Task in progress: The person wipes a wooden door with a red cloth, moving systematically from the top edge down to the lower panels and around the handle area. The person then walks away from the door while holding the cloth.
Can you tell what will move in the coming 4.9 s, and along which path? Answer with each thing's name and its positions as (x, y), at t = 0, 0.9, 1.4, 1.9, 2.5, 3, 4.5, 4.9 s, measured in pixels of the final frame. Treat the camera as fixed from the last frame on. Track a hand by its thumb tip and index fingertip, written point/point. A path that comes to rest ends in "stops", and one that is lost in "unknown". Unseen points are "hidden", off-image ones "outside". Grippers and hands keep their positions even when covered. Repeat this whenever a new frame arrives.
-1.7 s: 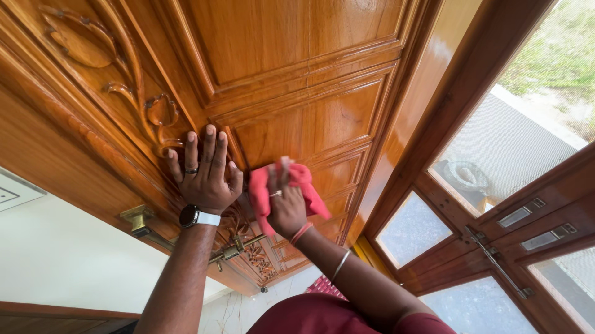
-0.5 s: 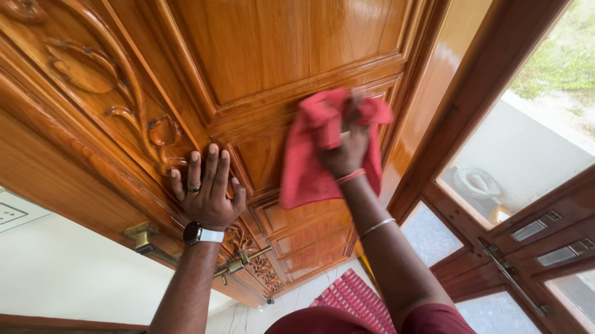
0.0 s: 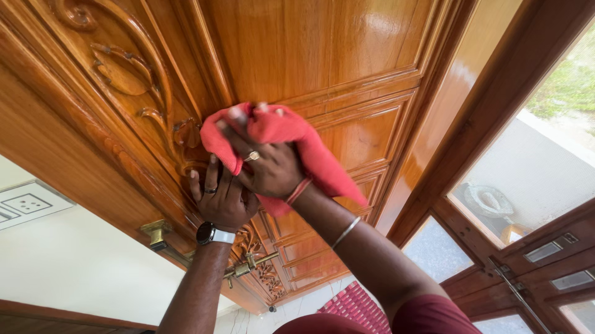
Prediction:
red cloth: (279, 148) (313, 140) (404, 123) (310, 139) (409, 95) (345, 139) outside outside
left hand: (248, 178)/(241, 159) (242, 182)/(239, 154) (233, 145)/(233, 116) (236, 150)/(231, 121) (230, 149)/(230, 130) (263, 73)/(215, 19) outside outside
right hand: (235, 164)/(235, 119) (284, 143)/(263, 117) (390, 103)/(419, 71) (264, 135)/(268, 95) (364, 76)/(380, 31) (317, 140)/(298, 104) outside outside

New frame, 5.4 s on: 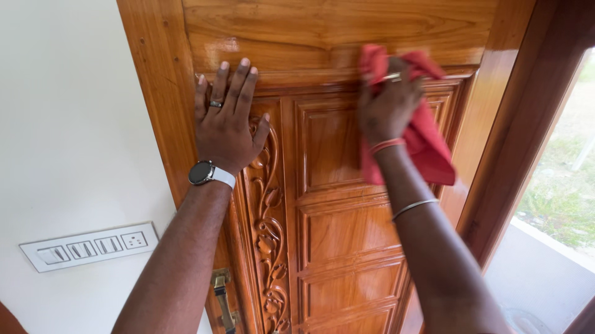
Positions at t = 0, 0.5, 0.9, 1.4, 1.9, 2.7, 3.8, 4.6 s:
red cloth: (407, 116) (377, 122) (416, 118) (309, 109) (301, 122) (265, 126) (338, 139) (370, 131)
left hand: (264, 112)/(252, 70) (262, 113)/(252, 72) (258, 111)/(230, 67) (239, 111)/(190, 76) (232, 116)/(170, 86) (244, 115)/(184, 84) (230, 127)/(190, 89) (246, 120)/(196, 89)
right hand: (366, 81)/(389, 62) (358, 101)/(368, 76) (371, 91)/(388, 67) (260, 102)/(253, 82) (249, 92)/(257, 92) (223, 101)/(211, 78) (317, 105)/(321, 81) (358, 102)/(365, 70)

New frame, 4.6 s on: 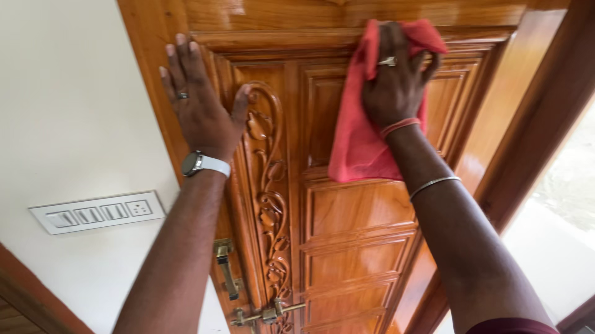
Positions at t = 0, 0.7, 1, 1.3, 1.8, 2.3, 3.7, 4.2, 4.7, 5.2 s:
red cloth: (383, 100) (430, 94) (499, 96) (450, 89) (520, 87) (516, 93) (474, 162) (481, 153) (484, 135) (457, 203)
left hand: (247, 83)/(190, 46) (397, 75)/(401, 19) (411, 75)/(398, 24) (412, 61)/(400, 18) (420, 72)/(412, 28) (441, 89)/(454, 52) (437, 95)/(451, 54) (438, 95)/(449, 55) (429, 124)/(440, 83) (435, 176)/(444, 143)
right hand: (371, 66)/(382, 28) (413, 62)/(423, 20) (475, 54)/(500, 20) (414, 62)/(442, 24) (508, 51)/(522, 36) (508, 44)/(525, 21) (464, 142)/(481, 114) (475, 128)/(490, 97) (480, 114)/(498, 78) (450, 191)/(458, 163)

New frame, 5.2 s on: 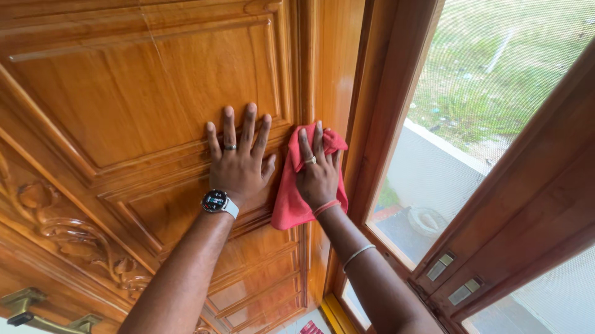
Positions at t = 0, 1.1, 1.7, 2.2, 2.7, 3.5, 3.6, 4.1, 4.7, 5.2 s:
red cloth: (310, 176) (309, 204) (310, 185) (310, 222) (347, 201) (325, 186) (331, 167) (330, 163) (318, 177) (309, 218)
left hand: (273, 154)/(267, 114) (273, 164)/(283, 134) (272, 166)/(281, 139) (274, 164)/(285, 140) (272, 164)/(282, 141) (274, 165)/(284, 140) (274, 165)/(285, 140) (274, 166)/(285, 141) (270, 169)/(286, 142) (200, 230)/(204, 197)
right hand: (304, 163)/(302, 131) (303, 195)/(301, 168) (296, 168)/(299, 144) (313, 224)/(303, 198) (359, 171)/(367, 167) (299, 189)/(325, 173) (305, 171)/(329, 154) (308, 172)/(314, 145) (274, 184)/(275, 161) (277, 232)/(291, 201)

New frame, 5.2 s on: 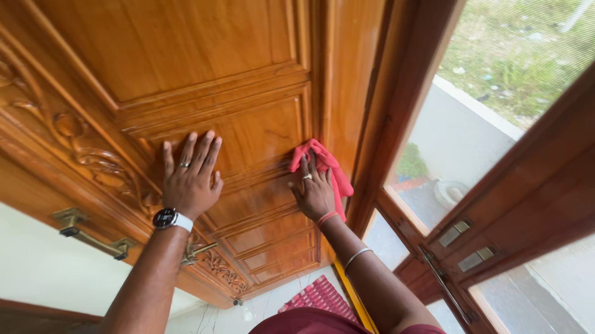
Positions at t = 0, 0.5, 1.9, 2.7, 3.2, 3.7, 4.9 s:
red cloth: (322, 172) (299, 136) (283, 137) (313, 130) (205, 149) (283, 122) (270, 130)
left hand: (215, 171)/(218, 139) (212, 178)/(206, 147) (215, 175)/(205, 147) (168, 167)/(136, 140) (168, 166)/(139, 139) (165, 166)/(135, 142) (131, 165)/(90, 139)
right hand: (289, 182)/(306, 153) (260, 145)/(272, 112) (249, 135)/(270, 107) (282, 140)/(299, 107) (160, 171)/(156, 136) (255, 131)/(260, 101) (239, 126)/(232, 103)

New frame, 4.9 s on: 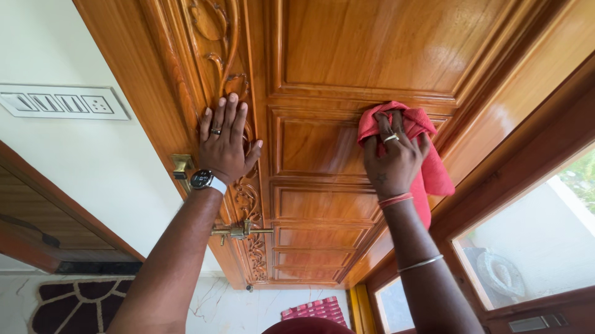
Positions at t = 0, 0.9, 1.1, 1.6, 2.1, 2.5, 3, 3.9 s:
red cloth: (407, 153) (301, 165) (300, 185) (296, 174) (297, 175) (329, 196) (350, 197) (395, 209)
left hand: (258, 139)/(239, 105) (241, 130)/(240, 104) (240, 130)/(241, 104) (243, 134)/(240, 106) (247, 133)/(240, 104) (248, 133)/(242, 104) (273, 140)/(247, 113) (282, 166)/(266, 141)
right hand: (375, 138)/(380, 115) (271, 172)/(267, 163) (276, 193)/(270, 184) (266, 184)/(264, 159) (273, 184)/(265, 169) (316, 205)/(299, 192) (326, 212)/(323, 207) (378, 215)/(372, 197)

